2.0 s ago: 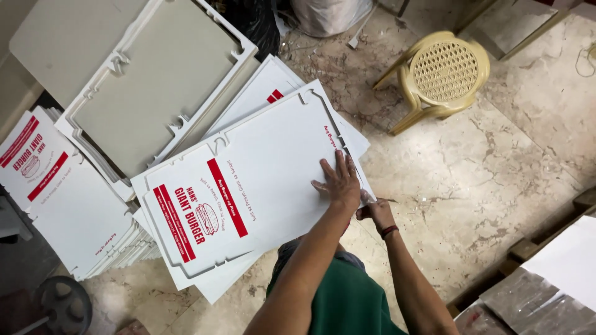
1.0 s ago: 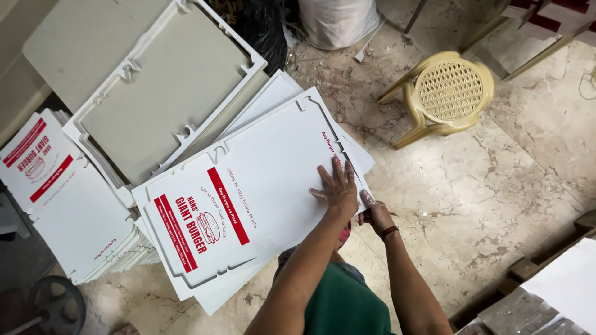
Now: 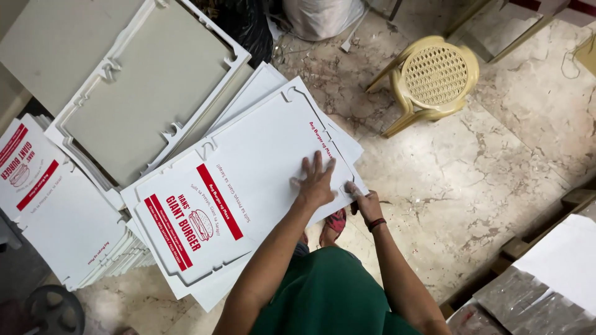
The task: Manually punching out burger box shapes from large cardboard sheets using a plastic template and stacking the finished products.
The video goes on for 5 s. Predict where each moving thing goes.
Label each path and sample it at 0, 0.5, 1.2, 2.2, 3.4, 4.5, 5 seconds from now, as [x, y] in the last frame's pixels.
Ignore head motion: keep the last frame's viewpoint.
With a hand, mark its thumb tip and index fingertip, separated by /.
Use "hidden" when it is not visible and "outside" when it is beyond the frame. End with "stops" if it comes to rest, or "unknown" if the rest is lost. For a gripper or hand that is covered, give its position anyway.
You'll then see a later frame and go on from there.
punched-out burger box blanks: [244, 186] [242, 187] [240, 188] [246, 196] [258, 196] [261, 190] [258, 189]
white cardboard offcut frame: [244, 186] [240, 187] [239, 188] [239, 197] [259, 195] [260, 190] [252, 192]
left hand: [333, 192]/[333, 160] [329, 198]/[335, 160] [315, 195]/[325, 169] [188, 161]/[185, 147] [214, 208]/[200, 178] [283, 246]/[270, 205] [276, 238]/[273, 200]
right hand: [350, 185]/[350, 205] [345, 187]/[350, 209] [354, 196]/[355, 192] [300, 233]/[303, 243] [299, 241]/[299, 241] [291, 241]/[294, 255] [280, 240]/[280, 263]

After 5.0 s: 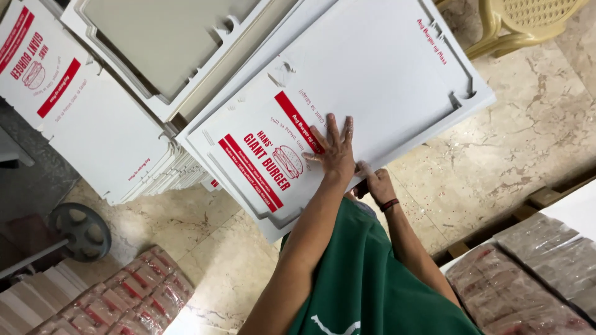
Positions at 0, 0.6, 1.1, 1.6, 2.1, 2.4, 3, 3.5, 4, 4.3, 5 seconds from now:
punched-out burger box blanks: [326, 107] [326, 106] [327, 113] [329, 110] [323, 116] [324, 124] [337, 110] [332, 103] stops
white cardboard offcut frame: [326, 107] [323, 109] [321, 117] [328, 119] [314, 119] [313, 124] [338, 117] [344, 111] [269, 56] [223, 15] [313, 100]
left hand: [345, 163]/[348, 120] [334, 164]/[371, 157] [329, 167]/[359, 154] [324, 170]/[330, 143] [260, 213]/[253, 211] [255, 211]/[250, 209] [260, 219]/[260, 218] [226, 214]/[229, 215] [92, 158]/[85, 159] [6, 149]/[12, 171] [108, 230]/[124, 257]
right hand: [357, 163]/[353, 187] [357, 171]/[354, 184] [356, 169]/[353, 193] [365, 183]/[363, 195] [464, 76]/[477, 69] [481, 90]/[482, 71] [470, 74]/[480, 71] [498, 25]/[521, 41] outside outside outside

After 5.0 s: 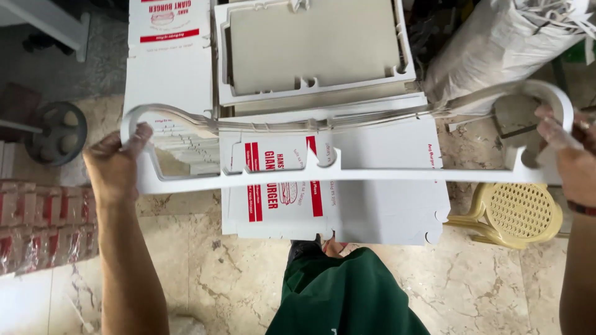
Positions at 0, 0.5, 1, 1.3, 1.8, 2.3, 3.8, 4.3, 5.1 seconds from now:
punched-out burger box blanks: [335, 181] [335, 181] [335, 181] [335, 181] [335, 181] [335, 181] [348, 180] [330, 210] [312, 191]
white cardboard offcut frame: [340, 144] [344, 185] [325, 17] [318, 11] [309, 46] stops
left hand: [147, 130]/[141, 153] [162, 172]/[165, 185] [161, 19]/[156, 13] [200, 49]/[201, 55] [225, 82]/[220, 87] [239, 109]/[243, 102] [251, 178]/[237, 175] [224, 180]/[226, 170] [164, 147]/[185, 153]
right hand: [543, 120]/[544, 113] [528, 161]/[523, 152] outside/[517, 2] [455, 31]/[452, 26] [413, 68]/[418, 69] [387, 90]/[392, 91] [436, 193]/[449, 191] [434, 245]/[434, 251] [400, 262]/[398, 250]

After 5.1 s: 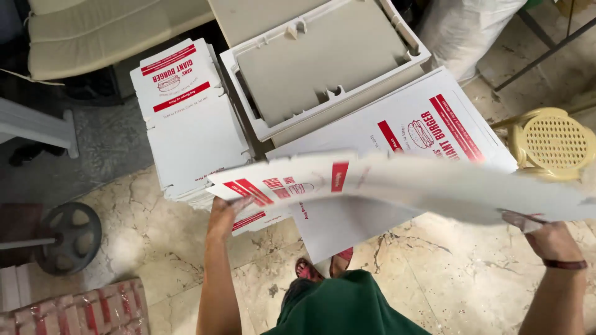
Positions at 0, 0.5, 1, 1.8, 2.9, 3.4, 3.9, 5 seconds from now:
punched-out burger box blanks: [391, 186] [365, 156] [213, 157] [191, 115] stops
batch of unpunched printed cardboard sheets: [391, 144] [391, 144] [391, 144] [391, 144] [362, 175] [416, 122] [466, 91] [449, 94]
left hand: [236, 195]/[255, 195] [248, 172]/[240, 165] [97, 131]/[85, 118] [153, 183]/[142, 187] [306, 214]/[300, 205] [306, 214]/[295, 210] [312, 236]/[304, 231] [314, 239]/[298, 236]

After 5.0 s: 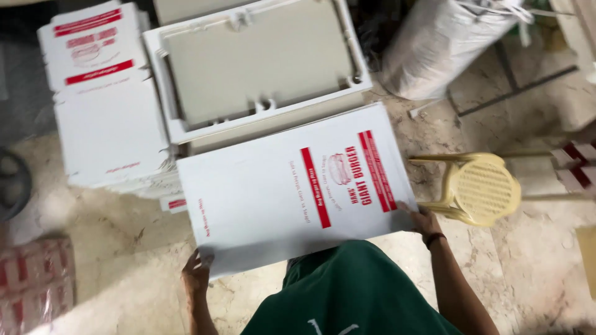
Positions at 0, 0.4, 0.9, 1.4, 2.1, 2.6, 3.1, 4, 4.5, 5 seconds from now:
batch of unpunched printed cardboard sheets: [298, 188] [310, 190] [310, 185] [305, 181] [305, 180] [306, 182] [313, 180] [287, 189] [285, 185] [284, 183]
left hand: [211, 255]/[199, 247] [206, 258]/[197, 245] [200, 266]/[204, 254] [206, 266]/[210, 255] [211, 274]/[225, 267] [195, 236]/[188, 230] [198, 228]/[196, 219] [199, 245]/[197, 233] [201, 249]/[197, 248] [204, 252]/[199, 253]
right hand: [400, 202]/[405, 202] [406, 200]/[415, 202] [407, 198]/[419, 198] [423, 184]/[423, 180] [409, 201]/[420, 197] [415, 198]/[425, 199] [427, 196]/[431, 190] [414, 203]/[411, 197] [408, 200]/[412, 200] [409, 203]/[416, 200]

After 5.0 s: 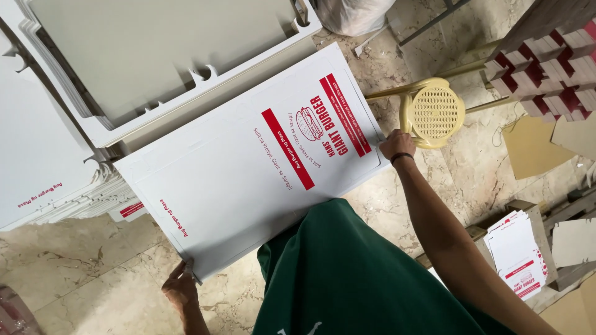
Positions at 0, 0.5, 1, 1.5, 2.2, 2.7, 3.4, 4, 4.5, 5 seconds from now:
batch of unpunched printed cardboard sheets: [256, 160] [262, 159] [278, 157] [298, 151] [286, 153] [304, 155] [284, 185] [290, 175] [289, 171] [295, 175]
left hand: [190, 258]/[185, 261] [193, 258]/[187, 259] [345, 209]/[327, 175] [331, 175]/[333, 158] [343, 221]/[339, 213] [270, 250]/[280, 240] [239, 274]/[230, 263] [224, 288]/[205, 279] [282, 117]/[268, 96] [287, 133]/[271, 116]
right hand: [384, 145]/[389, 141] [381, 140]/[390, 143] [382, 131]/[383, 131] [434, 121]/[412, 135] [401, 142]/[376, 144] [398, 153]/[402, 133] [385, 188]/[382, 179] [390, 173]/[385, 168] [387, 173]/[385, 190] [389, 174]/[389, 187]

